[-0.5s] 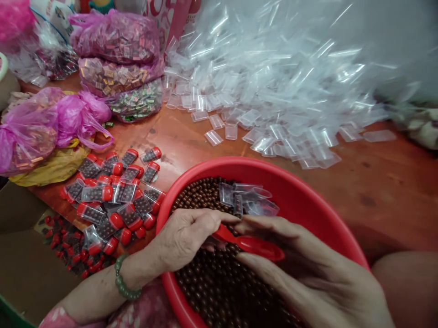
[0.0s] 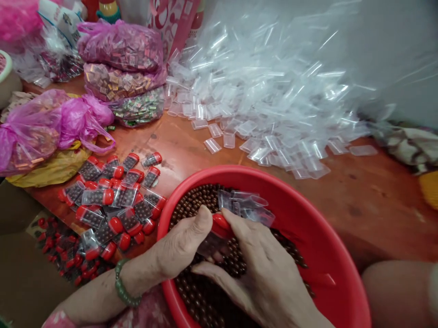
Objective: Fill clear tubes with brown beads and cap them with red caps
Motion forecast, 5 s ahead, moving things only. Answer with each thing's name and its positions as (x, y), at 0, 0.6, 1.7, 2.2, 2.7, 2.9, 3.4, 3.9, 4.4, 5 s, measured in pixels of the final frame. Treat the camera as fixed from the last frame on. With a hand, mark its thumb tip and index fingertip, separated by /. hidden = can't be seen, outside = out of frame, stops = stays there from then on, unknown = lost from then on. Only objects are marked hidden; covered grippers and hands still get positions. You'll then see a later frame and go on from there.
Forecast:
red cap: (220, 223) (213, 226) (214, 238) (211, 239) hidden hidden hidden hidden hidden hidden
clear plastic tube: (213, 244) (210, 241) (212, 260) (210, 260) hidden hidden hidden hidden hidden hidden
clear plastic tube: hidden hidden hidden hidden (257, 219) (252, 218) hidden hidden hidden (227, 240)
left hand: (207, 206)/(238, 243) (235, 251)/(250, 248) (209, 215)/(233, 237) (209, 225)/(227, 221) (137, 193)/(146, 173) (154, 197)/(149, 169) (204, 221)/(213, 211) (204, 219)/(213, 214) (201, 217)/(213, 212) (204, 244)/(215, 203)
right hand: (197, 258)/(217, 209) (204, 247)/(211, 212) (204, 264)/(209, 218) (209, 265)/(208, 222) (264, 208)/(261, 201) (250, 199)/(253, 199) (217, 232)/(204, 229) (208, 222)/(197, 207) (202, 233)/(191, 231) (230, 261)/(211, 231)

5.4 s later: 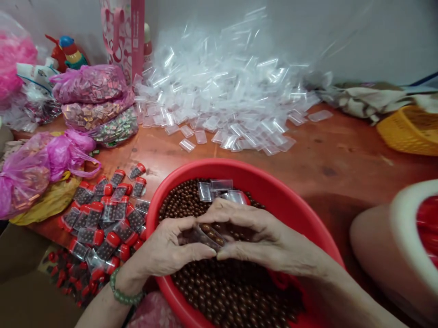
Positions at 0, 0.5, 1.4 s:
clear plastic tube: (207, 238) (200, 229) (197, 231)
left hand: (222, 255)/(223, 239) (216, 237)/(207, 236) (213, 244)/(214, 236)
right hand: (220, 253)/(195, 227) (211, 242)/(222, 233) (199, 247)/(218, 244)

